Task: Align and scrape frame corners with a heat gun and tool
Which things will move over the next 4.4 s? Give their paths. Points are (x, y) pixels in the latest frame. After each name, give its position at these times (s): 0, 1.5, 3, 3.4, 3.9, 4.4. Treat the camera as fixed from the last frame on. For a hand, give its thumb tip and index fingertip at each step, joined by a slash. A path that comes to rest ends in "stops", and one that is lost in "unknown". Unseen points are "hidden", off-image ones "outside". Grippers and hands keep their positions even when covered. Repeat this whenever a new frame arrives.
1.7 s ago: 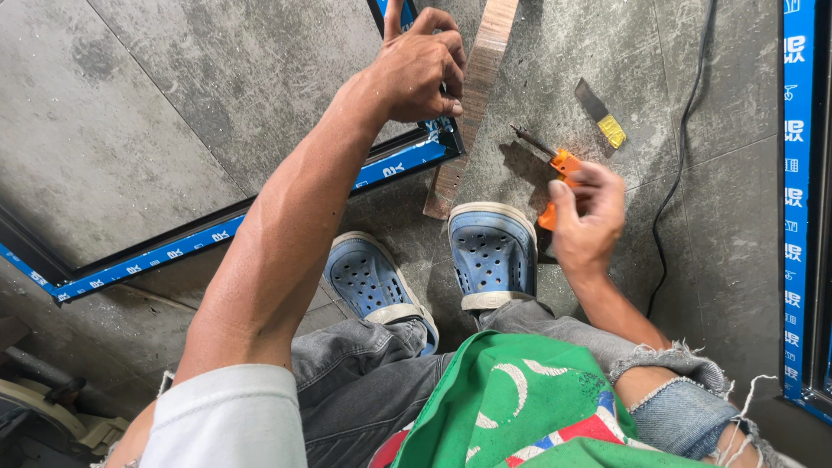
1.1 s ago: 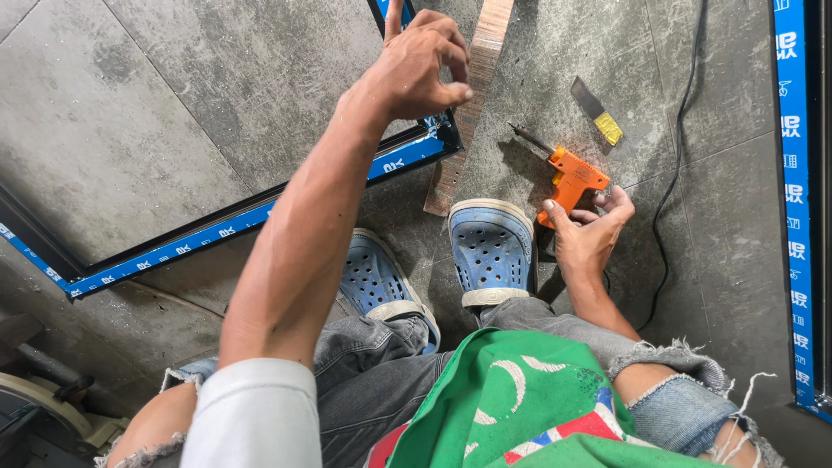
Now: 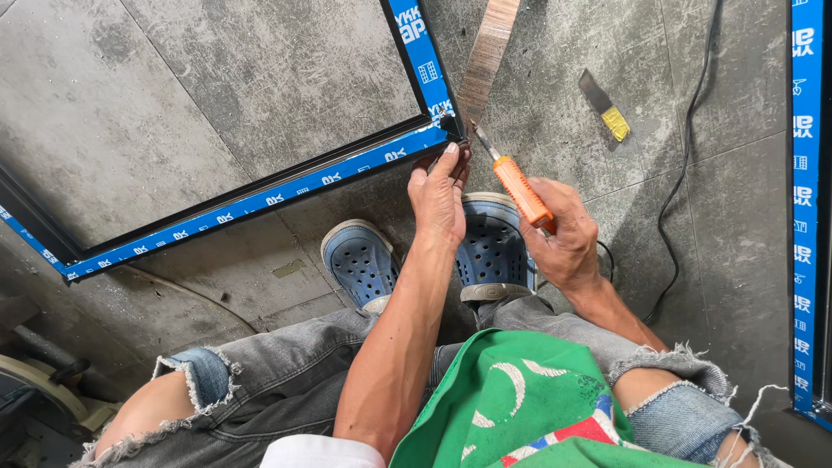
orange heat gun: (523, 190) (609, 171) (579, 168) (583, 168) (692, 176) (657, 169)
black window frame with blue tape: (276, 196) (281, 193) (339, 192) stops
left hand: (459, 145)/(442, 148) (391, 123)/(387, 154) (455, 133)/(466, 150) (496, 142)/(473, 149) (543, 113)/(499, 131) (520, 146)/(498, 122)
right hand: (522, 209)/(531, 184) (582, 189)/(621, 161) (545, 186)/(564, 161) (548, 187)/(570, 161) (635, 197)/(663, 181) (625, 184)/(624, 180)

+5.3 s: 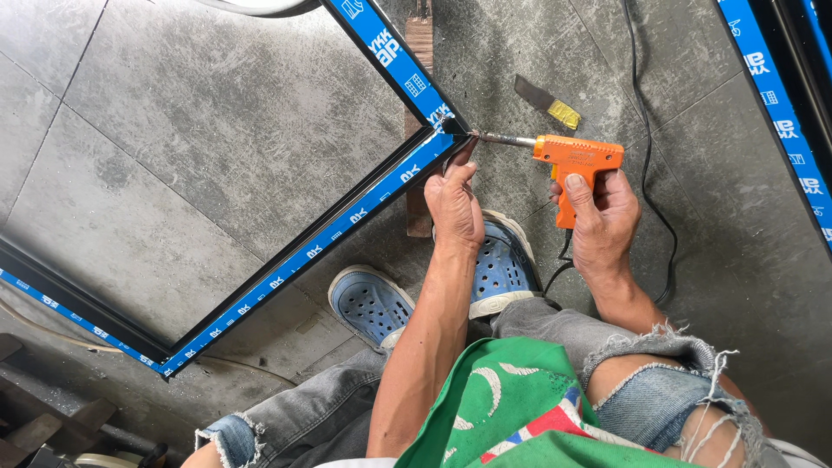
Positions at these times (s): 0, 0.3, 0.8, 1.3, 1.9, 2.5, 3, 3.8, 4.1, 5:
orange heat gun: (575, 160) (576, 161) (575, 162) (635, 162) (625, 162) (535, 174) (526, 179) (527, 177) (607, 147) (610, 117)
left hand: (474, 170)/(450, 145) (476, 170)/(451, 143) (475, 169)/(452, 147) (480, 132)/(445, 163) (480, 136)/(448, 159) (451, 155)/(436, 156) (450, 154)/(439, 156) (452, 154)/(440, 154) (483, 137)/(457, 149) (202, 250)/(191, 231)
right hand: (569, 172)/(576, 168) (570, 171)/(576, 170) (569, 174)/(575, 172) (626, 174)/(634, 164) (618, 175)/(626, 163) (532, 190)/(556, 168) (521, 195)/(542, 176) (522, 193)/(544, 175) (595, 158)/(610, 150) (466, 109)/(465, 107)

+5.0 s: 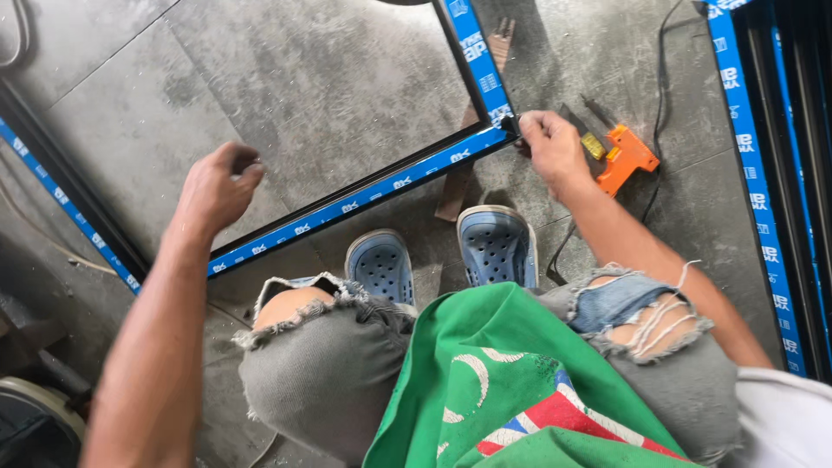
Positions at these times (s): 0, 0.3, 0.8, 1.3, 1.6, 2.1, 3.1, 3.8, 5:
black window frame with blue tape: (348, 204) (320, 209) (283, 218) (288, 224) (286, 228) (272, 217) (295, 123) (305, 110) (332, 113)
wooden block: (471, 120) (471, 120) (471, 120) (471, 120) (471, 120) (471, 120) (451, 151) (447, 124) (443, 121)
left hand: (263, 172)/(256, 154) (279, 244)/(255, 230) (286, 240)/(262, 228) (148, 269)/(119, 289) (137, 277)/(121, 291) (144, 276)/(137, 287) (375, 150)/(374, 153) (392, 157)/(380, 162) (406, 162)/(407, 171)
right hand: (520, 118)/(518, 119) (515, 138)/(513, 143) (520, 139)/(517, 145) (518, 128)/(509, 130) (517, 139)/(529, 141) (522, 53)/(544, 90) (433, 170)/(465, 112) (465, 128)/(463, 117) (428, 112)/(441, 106)

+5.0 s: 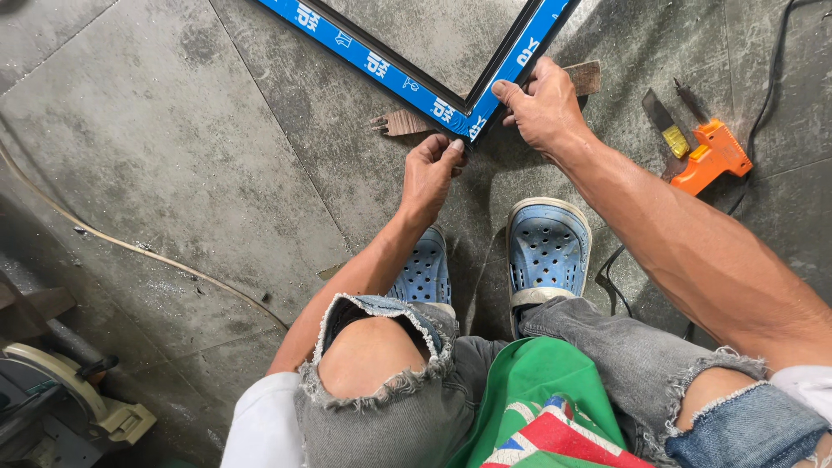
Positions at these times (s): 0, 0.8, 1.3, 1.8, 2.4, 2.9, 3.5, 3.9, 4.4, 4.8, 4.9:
black window frame with blue tape: (397, 81) (356, 63) (393, 65) (414, 81) (435, 72) (435, 72) (310, 31) (337, 30) (356, 31) stops
metal blade with yellow taped handle: (666, 125) (666, 125) (666, 125) (666, 125) (666, 125) (610, 157) (549, 163) (498, 168) (496, 159) stops
left hand: (460, 142)/(460, 153) (406, 106)/(404, 114) (429, 117)/(423, 128) (460, 147)/(465, 153) (428, 122)/(422, 122) (429, 38)/(399, 39) (479, 157)/(470, 100) (474, 153)/(478, 101) (475, 150)/(481, 99) (471, 157)/(480, 97) (472, 156)/(479, 97)
right hand: (495, 84)/(508, 78) (495, 87)/(516, 96) (490, 79)/(514, 91) (495, 82)/(502, 84) (600, 139)/(604, 138) (613, 164)/(625, 148) (554, 155)/(566, 147) (499, 175)/(491, 173) (496, 166)/(485, 170) stops

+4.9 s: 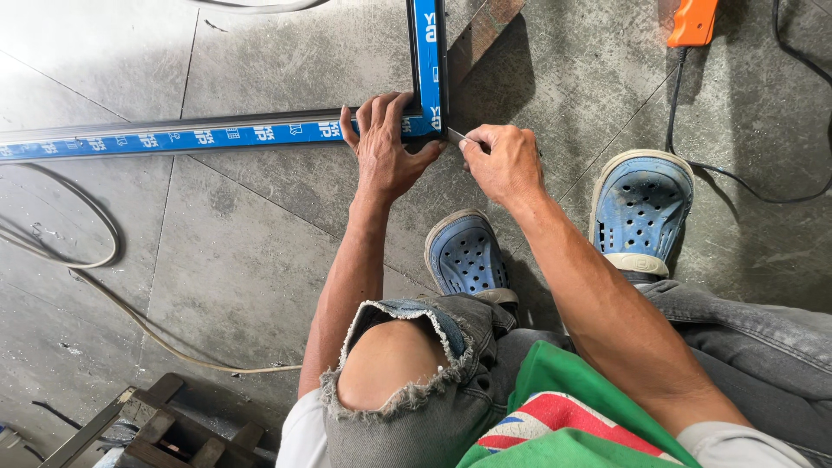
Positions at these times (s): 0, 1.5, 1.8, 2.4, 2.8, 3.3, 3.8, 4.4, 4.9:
black window frame with blue tape: (263, 131) (261, 140) (259, 140) (248, 141) (248, 140) (252, 140) (302, 139) (257, 140) (260, 141)
metal blade with yellow taped handle: (462, 135) (448, 162) (470, 156) (520, 87) (500, 19) (461, 47) (467, 49) (453, 46) (453, 47)
left hand: (444, 148)/(414, 96) (430, 146)/(412, 100) (431, 145)/(412, 99) (425, 145)/(403, 102) (427, 139)/(404, 97) (320, 148)/(323, 155) (276, 141)/(293, 148) (377, 136)/(388, 146) (319, 144)/(329, 144)
right hand: (468, 143)/(461, 149) (448, 169)/(444, 172) (446, 160)/(450, 157) (493, 88)/(497, 85) (473, 52)/(477, 4) (422, 68)/(451, 32) (429, 72)/(465, 70) (423, 73)/(448, 67) (425, 75)/(451, 73)

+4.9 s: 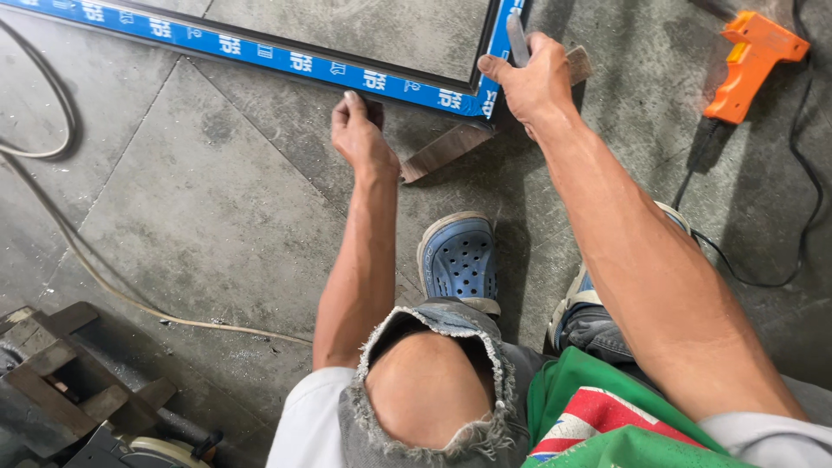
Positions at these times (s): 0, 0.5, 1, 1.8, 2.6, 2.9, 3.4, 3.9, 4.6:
metal blade with yellow taped handle: (517, 42) (534, 48) (517, 131) (482, 141) (476, 148) stops
left hand: (348, 94)/(358, 98) (383, 101)/(390, 108) (477, 118)/(456, 114) (476, 122)/(451, 112) (470, 105)/(458, 68) (473, 127)/(460, 71) (471, 123)/(461, 72) (472, 119)/(458, 72) (467, 115)/(458, 75)
right hand: (482, 59)/(508, 65) (494, 56)/(529, 72) (484, 129)/(489, 130) (484, 143)/(469, 149) (478, 142)/(462, 145) (481, 141)/(464, 149) (478, 142)/(462, 147) (475, 138)/(460, 144) (472, 129)/(462, 136)

